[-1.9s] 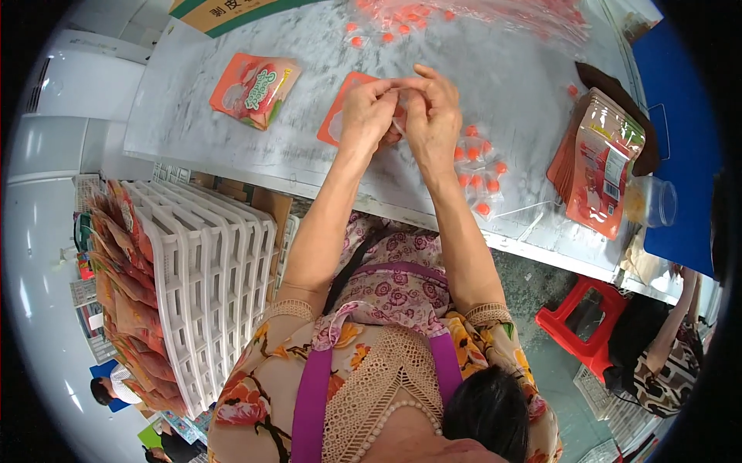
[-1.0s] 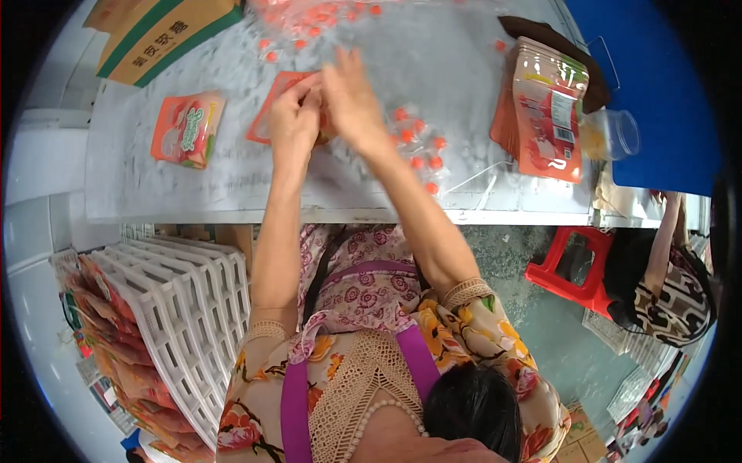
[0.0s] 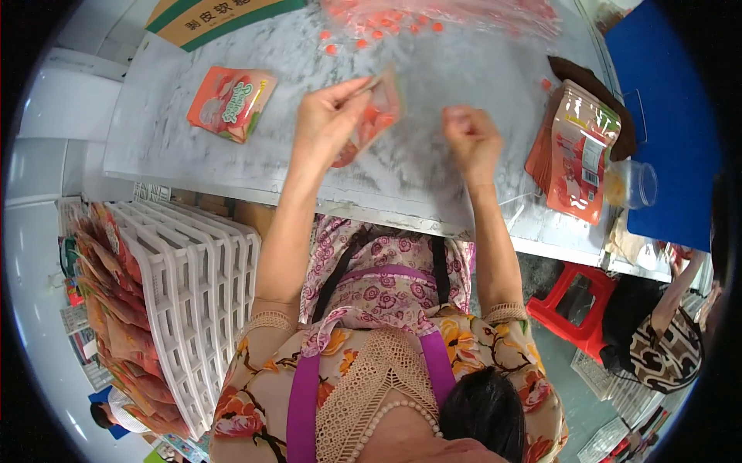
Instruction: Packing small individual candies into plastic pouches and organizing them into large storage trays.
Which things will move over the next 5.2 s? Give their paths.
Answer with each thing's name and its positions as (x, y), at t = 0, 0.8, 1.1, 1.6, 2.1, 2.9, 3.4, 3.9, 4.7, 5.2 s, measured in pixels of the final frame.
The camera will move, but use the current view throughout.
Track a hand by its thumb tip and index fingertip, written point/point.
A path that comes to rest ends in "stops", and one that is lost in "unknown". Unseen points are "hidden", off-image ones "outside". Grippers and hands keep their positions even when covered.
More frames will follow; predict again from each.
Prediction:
red Peeled Fudge pouch: (366, 118) (367, 127) (369, 130) (421, 132) (412, 146) (386, 131) (375, 136) (388, 157) (313, 184) (149, 387)
handful of wrapped red candies: (460, 124) (420, 96) hidden hidden hidden hidden hidden hidden hidden hidden
left hand: (365, 94)/(367, 81) (397, 86)/(401, 84) (407, 93)/(410, 83) (397, 92)/(397, 68) (378, 104)/(391, 102) (334, 100)/(348, 107) (355, 124)/(357, 111) (378, 136)/(382, 130) (283, 163)/(285, 152) (126, 395)/(123, 384)
right hand: (447, 118)/(453, 112) (426, 93)/(424, 90) (419, 89)/(415, 95) (428, 69)/(435, 87) (439, 59)/(424, 62) (395, 109)/(403, 108) (438, 107)/(443, 108) (404, 144)/(415, 127) (339, 133)/(364, 113) (121, 342)/(116, 340)

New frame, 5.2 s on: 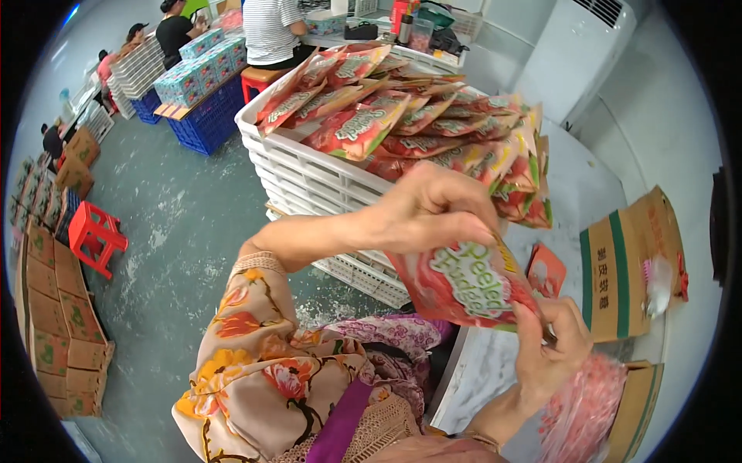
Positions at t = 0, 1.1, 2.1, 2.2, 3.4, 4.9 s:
red Peeled Fudge pouch: (466, 278) (264, 87) hidden hidden hidden hidden
left hand: (479, 242)/(484, 237) (276, 74)/(276, 59) (210, 43)/(212, 31) (218, 44)/(217, 32) outside (507, 393)/(517, 393)
right hand: (527, 304)/(536, 312) (480, 335)/(483, 320) (535, 357)/(544, 353) (538, 357)/(547, 355) (479, 458)/(488, 457) (501, 434)/(510, 426)

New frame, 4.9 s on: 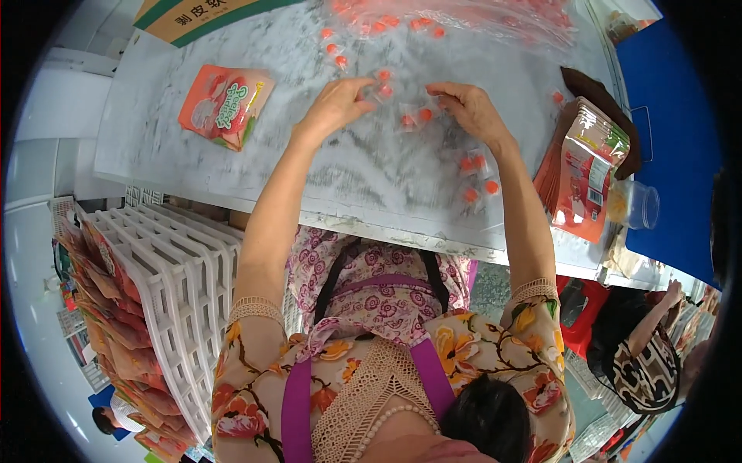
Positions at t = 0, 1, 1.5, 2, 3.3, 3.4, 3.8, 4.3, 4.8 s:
left hand: (369, 109)/(371, 87) (379, 121)/(390, 92) (374, 119)/(376, 98) (332, 47)/(325, 26) (395, 114)/(396, 86) (385, 91)/(389, 65) (376, 30)/(389, 18) (375, 64)/(382, 53) (373, 76)/(392, 58)
right hand: (444, 99)/(430, 85) (419, 112)/(411, 95) (418, 129)/(420, 115) (509, 154)/(508, 141) (440, 33)/(427, 23) (436, 37)/(423, 26) (526, 78)/(528, 61) (497, 87)/(491, 71) (440, 72)/(418, 55)

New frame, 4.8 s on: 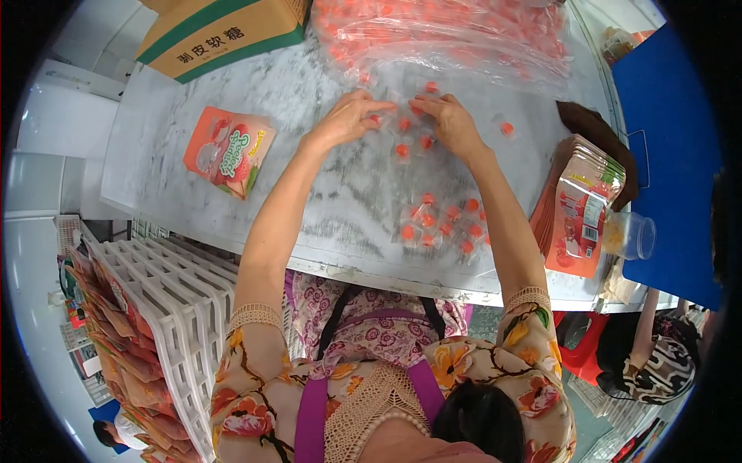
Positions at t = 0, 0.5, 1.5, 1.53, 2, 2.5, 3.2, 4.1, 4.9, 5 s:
red Peeled Fudge pouch: (230, 150) (230, 150) (231, 162) (234, 164) (247, 182) (251, 192) (274, 190) (312, 204) (315, 194) (333, 187)
handful of wrapped red candies: hidden hidden (381, 209) (381, 209) (381, 209) (381, 209) (387, 213) (369, 176) (351, 188) hidden
left hand: (373, 122)/(391, 104) (382, 144)/(400, 115) (258, 182)/(252, 179) (261, 185)/(256, 183) (275, 193)/(270, 191) (237, 189)/(245, 178) (275, 189)/(276, 175) (343, 175)/(349, 167) (351, 171)/(357, 161) (338, 163)/(343, 152)
right hand: (438, 116)/(416, 100) (436, 133)/(419, 104) (312, 207)/(290, 195) (300, 206)/(277, 193) (307, 195)/(295, 189) (349, 245)/(337, 209) (383, 242)/(383, 202) (380, 145)/(376, 149) (354, 154)/(368, 131) (369, 140)/(375, 119)

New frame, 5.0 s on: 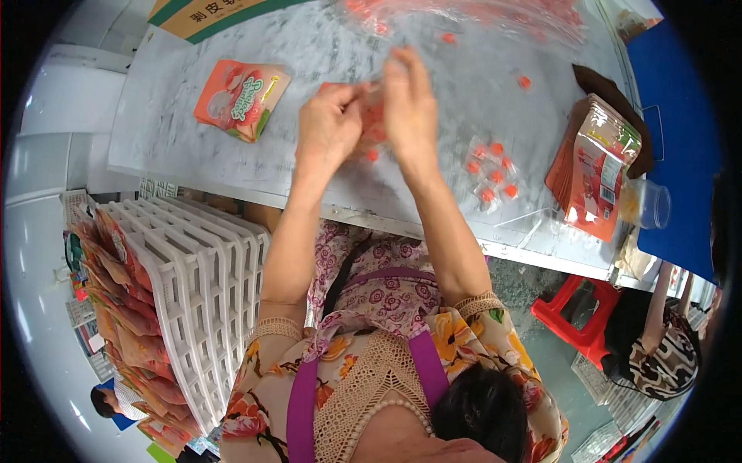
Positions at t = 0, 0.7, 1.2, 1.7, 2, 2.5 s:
red Peeled Fudge pouch: (354, 119) (341, 106) (370, 123) (363, 129) (367, 123) (394, 89)
handful of wrapped red candies: (492, 172) (489, 178) (494, 161) (443, 89) (427, 92) hidden
left hand: (358, 99)/(363, 90) (329, 82)/(336, 70) (363, 103)/(369, 90) (401, 93)/(409, 82) (395, 83)/(403, 75) (384, 74)/(389, 55)
right hand: (393, 71)/(398, 58) (468, 168)/(471, 143) (491, 150)/(498, 144) (461, 53)/(448, 54) (430, 75)/(429, 69) (454, 37)/(461, 9)

